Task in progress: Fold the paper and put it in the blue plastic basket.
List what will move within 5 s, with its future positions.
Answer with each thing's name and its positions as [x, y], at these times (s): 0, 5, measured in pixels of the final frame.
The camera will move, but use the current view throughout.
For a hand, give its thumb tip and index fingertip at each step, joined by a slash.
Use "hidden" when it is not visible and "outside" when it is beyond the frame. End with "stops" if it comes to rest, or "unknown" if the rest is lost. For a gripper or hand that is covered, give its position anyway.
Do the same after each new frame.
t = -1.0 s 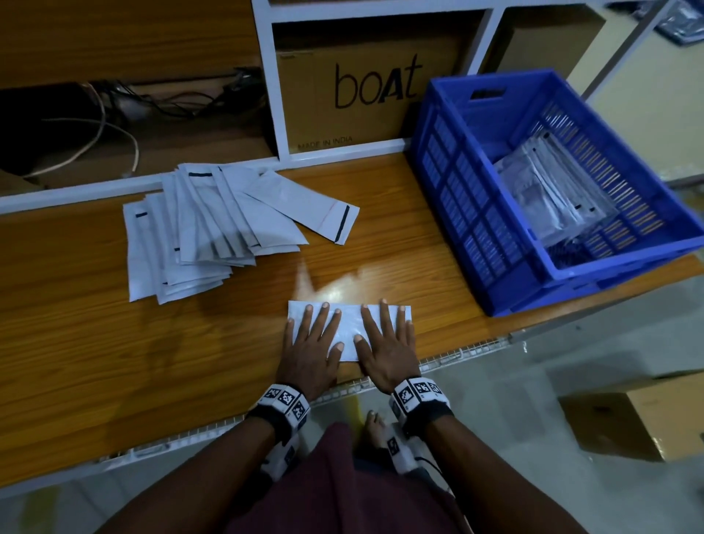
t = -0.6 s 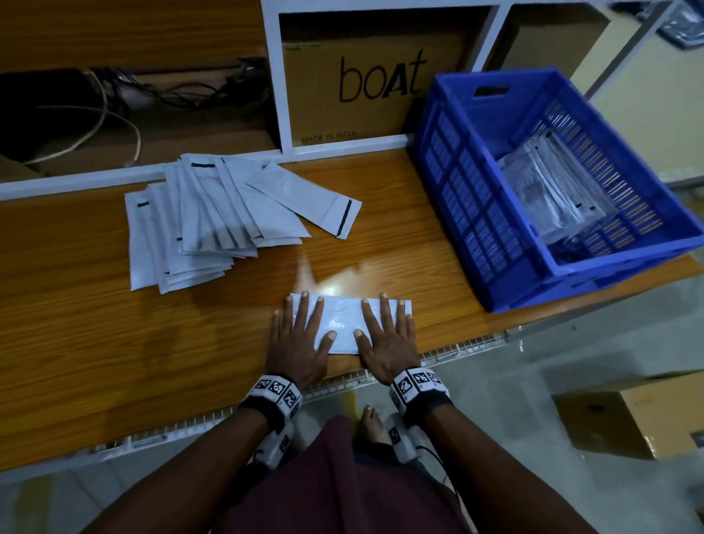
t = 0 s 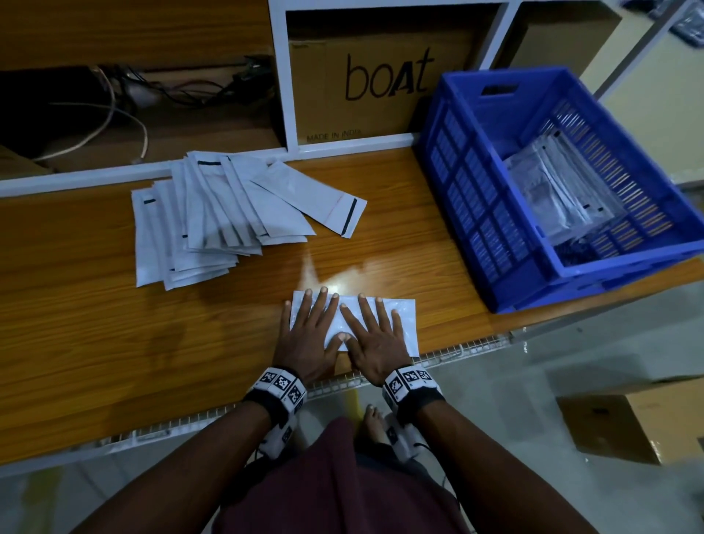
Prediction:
white paper envelope: [353, 324] [534, 194]
left hand: [342, 332]/[334, 299] [335, 328]/[315, 294]
right hand: [345, 334]/[346, 305] [544, 130]/[559, 76]

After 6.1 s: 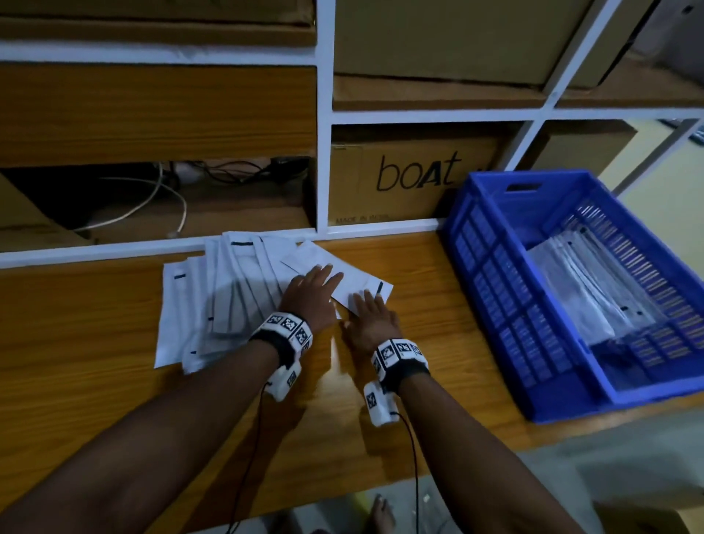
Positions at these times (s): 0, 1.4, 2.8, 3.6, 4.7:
white paper envelope: [337, 276] [366, 320] [372, 416] stops
left hand: [332, 302]/[341, 269] [352, 322]/[366, 294] [359, 427]/[357, 389] [353, 427]/[348, 386] [355, 432]/[346, 388]
right hand: [347, 321]/[355, 292] [378, 332]/[383, 318] [373, 429]/[374, 394] [389, 425]/[397, 390] [381, 422]/[383, 387]

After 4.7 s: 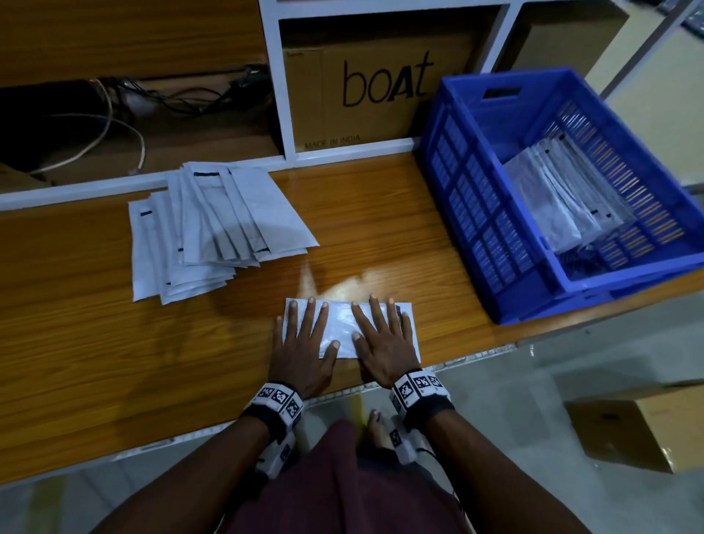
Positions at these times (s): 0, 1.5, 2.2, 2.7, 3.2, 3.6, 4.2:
left hand: [334, 344]/[323, 307] [324, 346]/[330, 327] [336, 330]/[333, 299] [336, 330]/[335, 301] [337, 336]/[328, 304] [335, 334]/[323, 300] [333, 335]/[320, 302]
right hand: [356, 333]/[357, 302] [362, 354]/[348, 325] [352, 332]/[352, 303] [347, 331]/[347, 303] [357, 326]/[361, 297] [361, 333]/[368, 302] [343, 335]/[346, 304]

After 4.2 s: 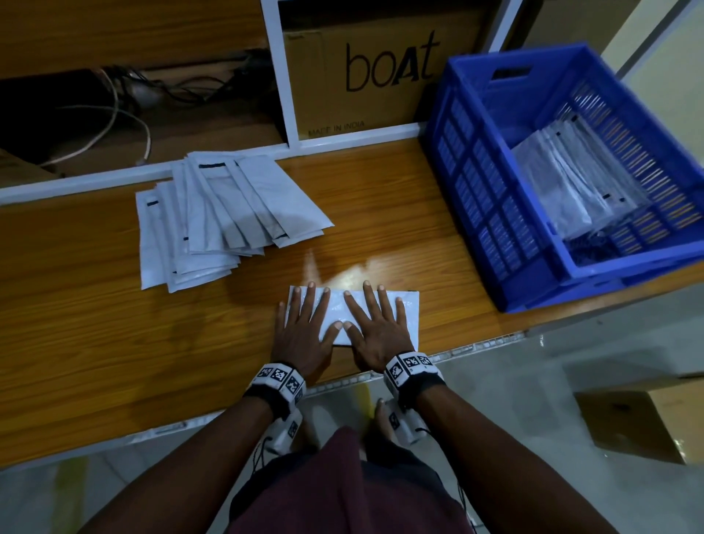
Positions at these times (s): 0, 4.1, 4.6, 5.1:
white paper envelope: [353, 318] hidden hidden [528, 195]

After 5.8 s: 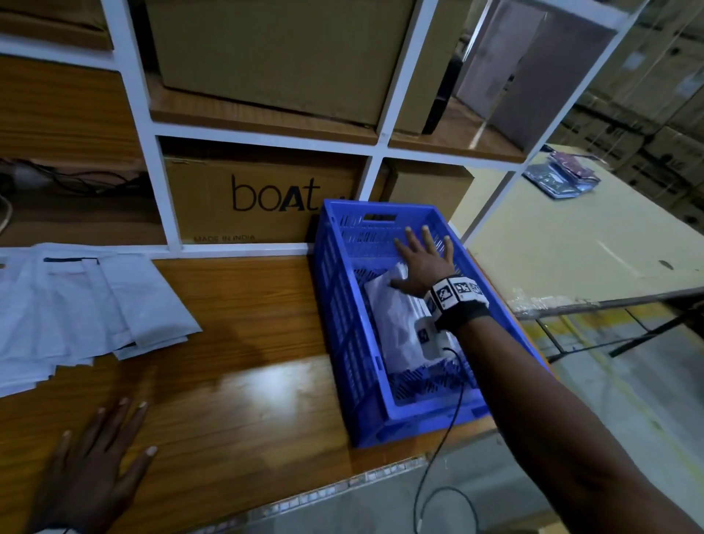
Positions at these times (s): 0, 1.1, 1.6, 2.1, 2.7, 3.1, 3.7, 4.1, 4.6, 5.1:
white paper envelope: [148, 299] [148, 299] [149, 296] [145, 296] [156, 370] [160, 459] [163, 454] stops
left hand: [149, 443]/[138, 401] [105, 322]/[121, 283] [127, 313]/[145, 279] [128, 315]/[151, 281] [128, 395]/[170, 353] [136, 494]/[171, 433] [146, 473]/[158, 426] [148, 476]/[159, 430] [131, 463]/[138, 412] [140, 476]/[143, 425]
right hand: [385, 282]/[396, 236] [118, 331]/[155, 306] [129, 329]/[147, 304] [155, 321]/[152, 300] [207, 402]/[184, 370] [171, 489]/[177, 445] [159, 472]/[173, 427] [160, 469]/[176, 426] [145, 478]/[157, 432] [162, 468]/[178, 426]

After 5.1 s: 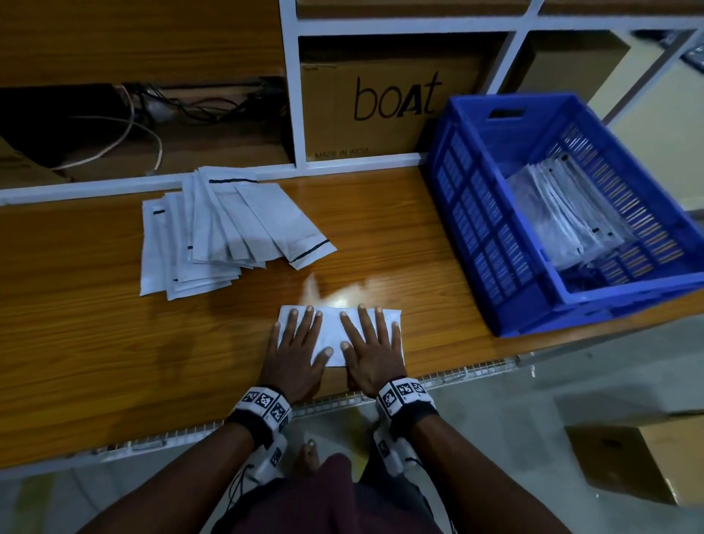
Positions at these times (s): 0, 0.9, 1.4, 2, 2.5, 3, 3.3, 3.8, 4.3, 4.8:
left hand: [328, 348]/[317, 313] [325, 350]/[327, 318] [317, 331]/[317, 299] [326, 324]/[331, 296] [307, 359]/[319, 339] [335, 339]/[333, 309] [336, 343]/[335, 309] [334, 348]/[333, 314] [331, 345]/[328, 312] [329, 347]/[326, 313]
right hand: [346, 343]/[347, 314] [341, 344]/[340, 314] [357, 341]/[353, 303] [373, 324]/[362, 310] [361, 368]/[354, 329] [342, 344]/[344, 312] [343, 343]/[346, 313] [346, 337]/[354, 308] [347, 338]/[354, 309] [330, 348]/[332, 317]

